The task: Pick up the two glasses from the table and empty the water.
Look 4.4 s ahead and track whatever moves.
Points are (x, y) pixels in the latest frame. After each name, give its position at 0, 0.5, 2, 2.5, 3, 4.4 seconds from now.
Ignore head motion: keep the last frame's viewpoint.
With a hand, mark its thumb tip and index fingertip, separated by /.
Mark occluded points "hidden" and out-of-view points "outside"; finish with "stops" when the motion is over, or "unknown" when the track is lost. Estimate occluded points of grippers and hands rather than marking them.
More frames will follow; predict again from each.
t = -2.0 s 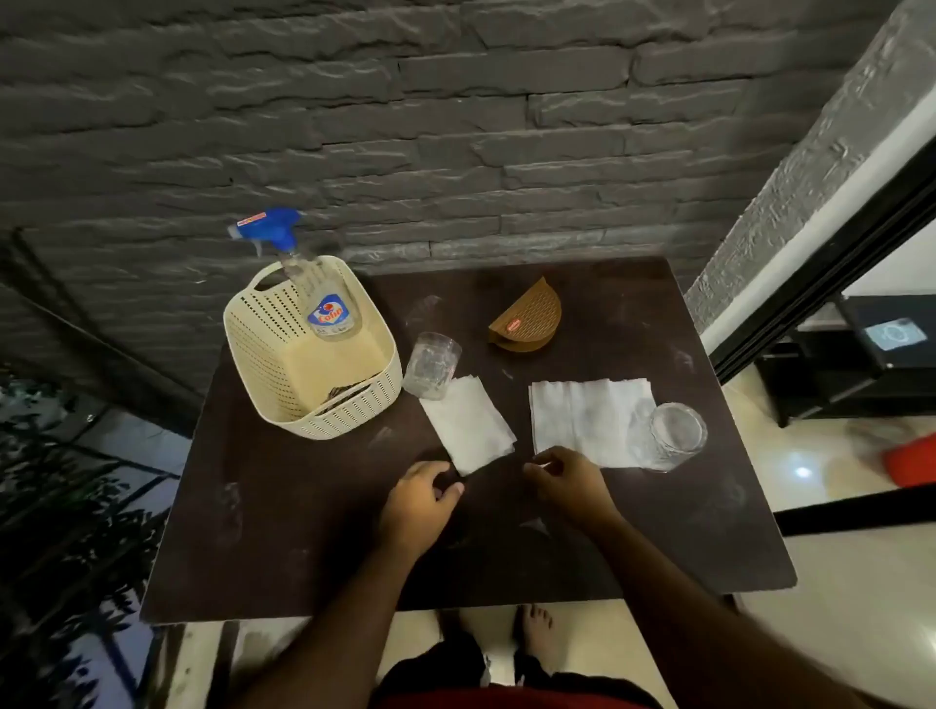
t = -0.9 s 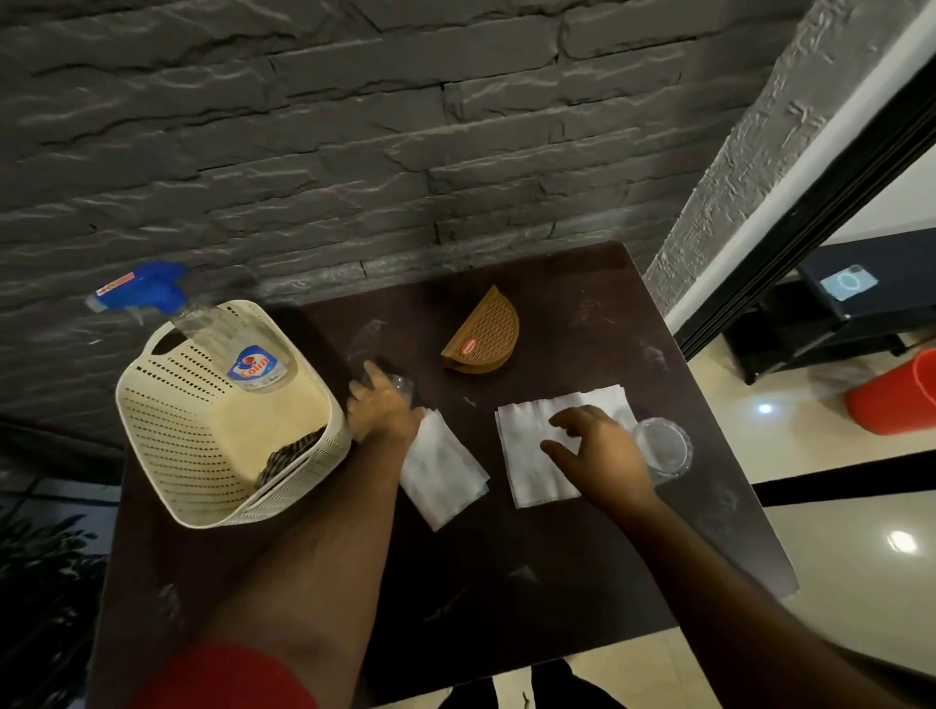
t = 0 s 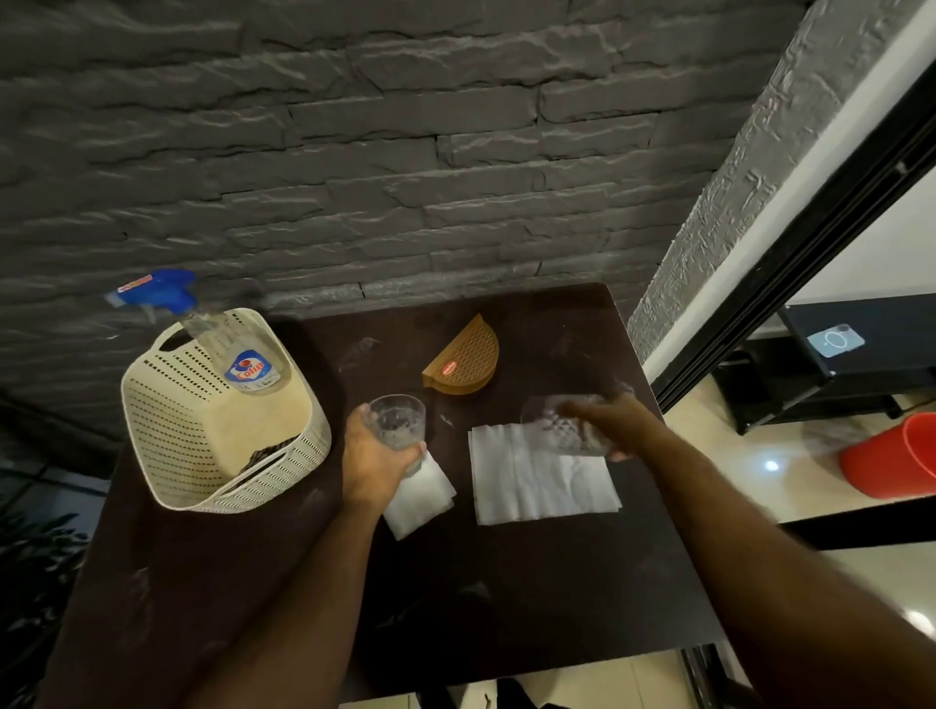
clear drinking glass: (396, 431) (376, 437) outside outside outside hidden
clear drinking glass: (563, 425) (518, 397) hidden outside outside hidden
left hand: (427, 446)/(369, 409) (403, 458)/(343, 418) outside outside outside unknown
right hand: (556, 408)/(584, 403) (511, 426)/(507, 386) unknown

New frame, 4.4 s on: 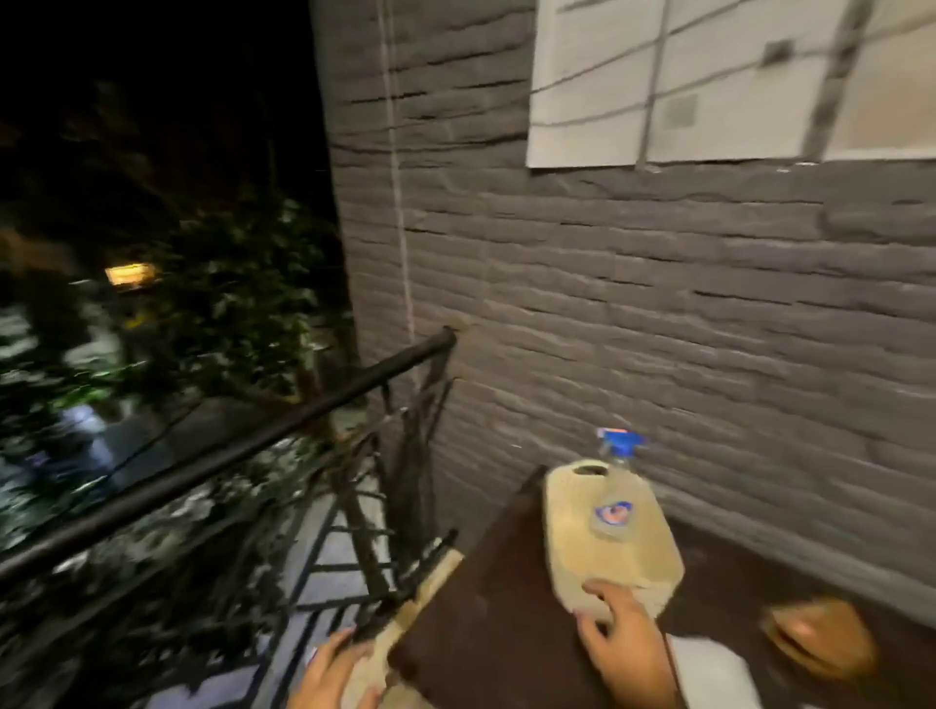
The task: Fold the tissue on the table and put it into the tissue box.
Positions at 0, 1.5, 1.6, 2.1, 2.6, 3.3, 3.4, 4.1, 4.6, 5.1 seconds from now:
narrow folded white tissues: (712, 675) (712, 675) (722, 689) (797, 684) outside outside outside outside outside outside
wide stack of white tissues: outside outside outside outside outside (788, 688) (774, 685) (768, 673) (747, 671) (734, 666)
right hand: (571, 628)/(574, 600) outside outside (793, 656)/(791, 664) outside outside outside outside outside (784, 702)/(790, 704)

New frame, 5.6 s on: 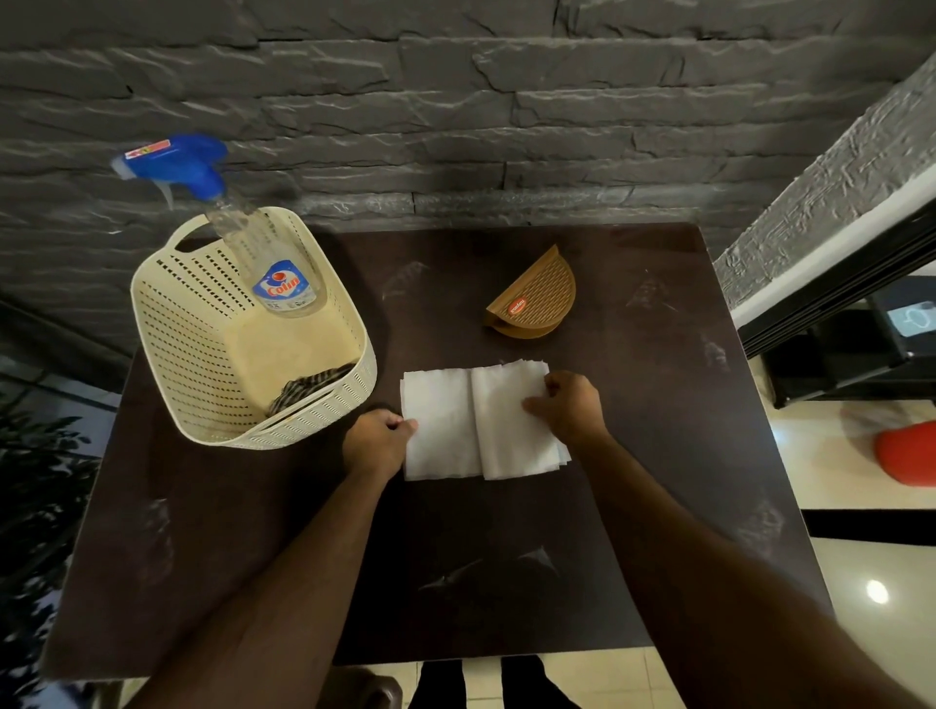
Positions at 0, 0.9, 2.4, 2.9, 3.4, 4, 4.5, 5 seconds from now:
narrow folded white tissues: (515, 420) (519, 389) hidden hidden hidden hidden hidden hidden
wide stack of white tissues: (452, 424) (476, 419) (566, 378) (632, 373) (602, 284) (549, 288) (518, 299) (514, 338)
brown semicircular tissue holder: (534, 295) (534, 295) (534, 295) (549, 287) (524, 349) stops
left hand: (416, 421)/(407, 429) (462, 404)/(457, 413) (558, 339)/(544, 337) (558, 321)/(538, 276) (504, 337)/(511, 337) (547, 330)/(525, 234) (484, 305)/(489, 300) (481, 342)/(486, 348)
right hand: (526, 401)/(535, 396) (480, 383)/(471, 405) (564, 383)/(561, 366) (624, 362)/(632, 356) (622, 300)/(624, 299) (579, 286)/(566, 280) (557, 287)/(547, 280) (555, 330)/(551, 331)

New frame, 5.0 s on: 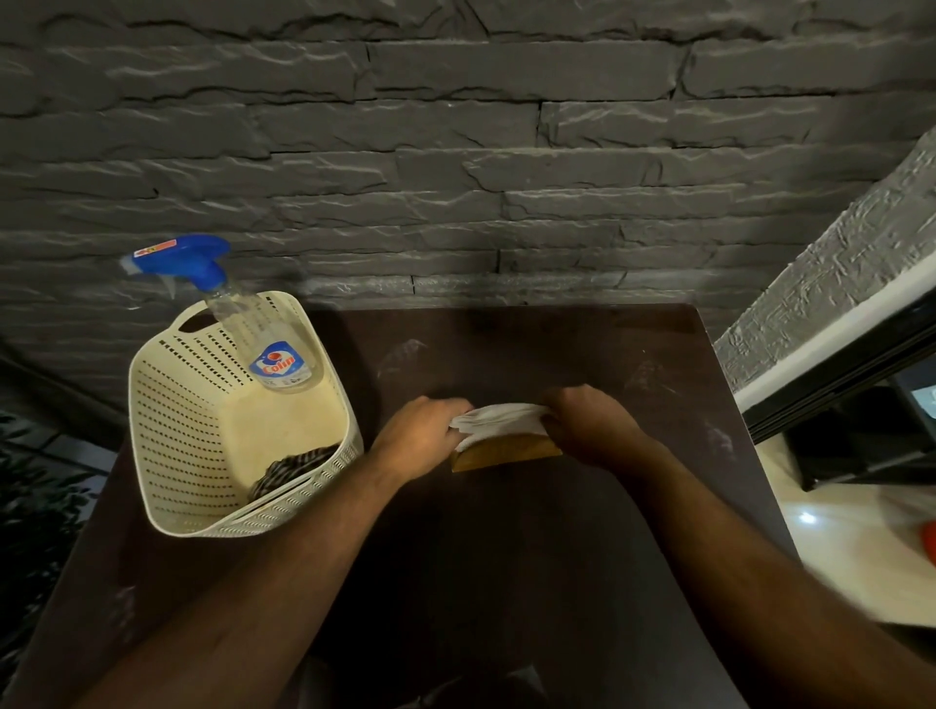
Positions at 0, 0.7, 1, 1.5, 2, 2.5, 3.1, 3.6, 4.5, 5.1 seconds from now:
wide stack of white tissues: (502, 424) (510, 426) (506, 428) (517, 430) (503, 425) (506, 425) (512, 425) (489, 413) outside outside
brown semicircular tissue holder: (506, 450) (506, 450) (506, 450) (506, 450) (506, 450) (506, 450) (511, 438) (485, 445) outside outside
left hand: (468, 427)/(474, 433) (487, 422)/(493, 412) (480, 413)/(479, 406) (471, 422)/(488, 404) (463, 433)/(481, 410) (466, 419)/(470, 412) (485, 445)/(486, 384) (461, 442)/(455, 394) outside outside
right hand: (544, 416)/(540, 416) (538, 418)/(540, 424) (537, 415)/(550, 432) (558, 422)/(560, 413) (546, 431)/(535, 419) (553, 428)/(547, 416) (531, 451)/(535, 405) (513, 434)/(501, 391) outside outside

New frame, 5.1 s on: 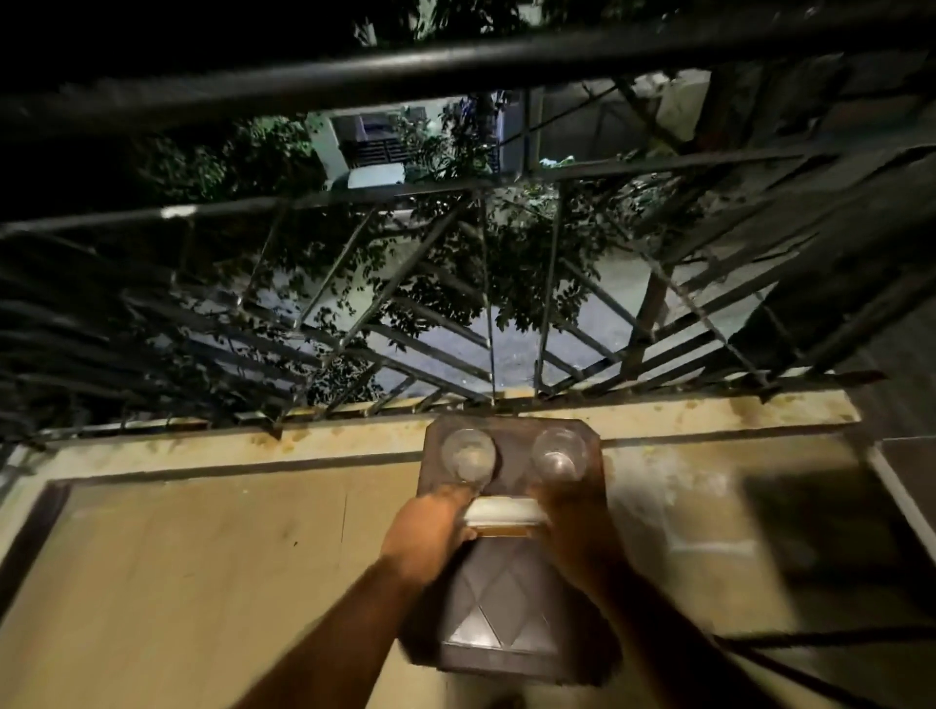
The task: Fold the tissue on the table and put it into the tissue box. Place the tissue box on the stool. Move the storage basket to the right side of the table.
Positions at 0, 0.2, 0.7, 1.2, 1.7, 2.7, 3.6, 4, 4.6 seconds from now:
left hand: (475, 524)/(477, 489) (472, 530)/(476, 493) (469, 534)/(463, 507) outside unknown
right hand: (520, 522)/(527, 505) (514, 524)/(518, 499) (549, 549)/(549, 504) outside unknown

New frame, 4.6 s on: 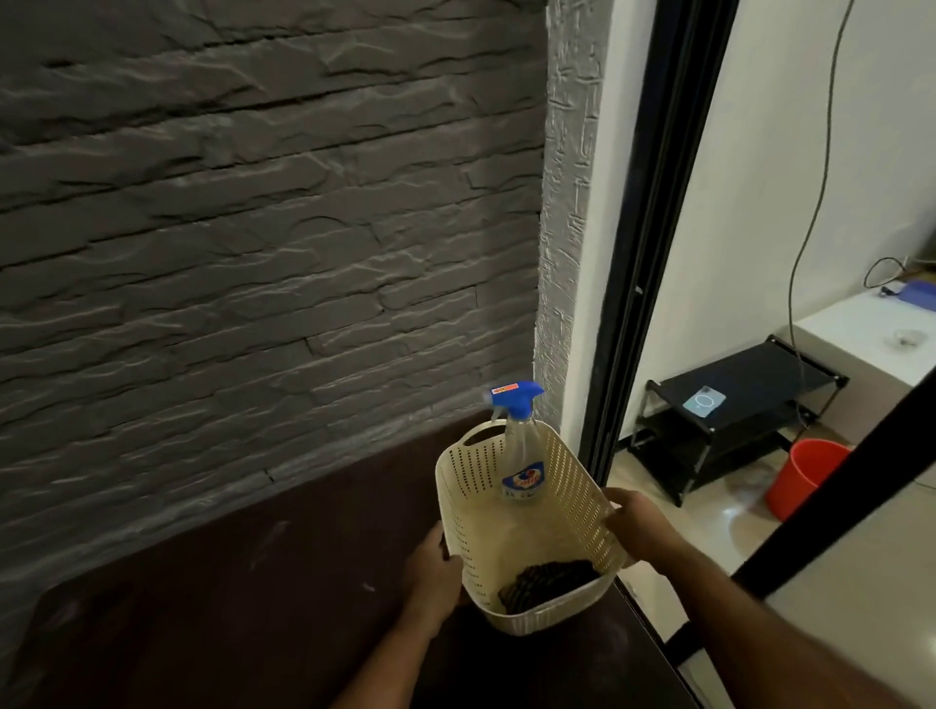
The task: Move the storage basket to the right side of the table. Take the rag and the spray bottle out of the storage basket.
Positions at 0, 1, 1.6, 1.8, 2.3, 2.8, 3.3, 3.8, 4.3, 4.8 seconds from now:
cream plastic storage basket: (529, 526) (501, 533) (501, 546) stops
spray bottle with blue nozzle: (522, 450) (498, 454) (484, 465) (484, 465) (484, 465) (484, 465) (484, 465) (484, 465) (484, 465) (457, 506)
dark checkered rag: (548, 583) (522, 596) (499, 606) (502, 605) (462, 505) (442, 519) (389, 513) (373, 457) (360, 522) (305, 550)
left hand: (458, 564)/(462, 520) (439, 576)/(434, 538) (424, 534)/(428, 537) (417, 542)/(422, 539) (396, 521)/(417, 528) (428, 497)/(431, 490) (396, 488)/(404, 487) (349, 479)/(399, 475) (346, 502)/(372, 497) (277, 535)/(303, 523)
right hand: (614, 520)/(595, 501) (569, 535)/(561, 509) (519, 595)/(511, 577) (515, 581)/(511, 571) (465, 485)/(456, 485) (433, 437)/(427, 451) (401, 527)/(385, 475) (382, 478)/(385, 470) (497, 449)/(510, 429) (478, 444)/(480, 440)

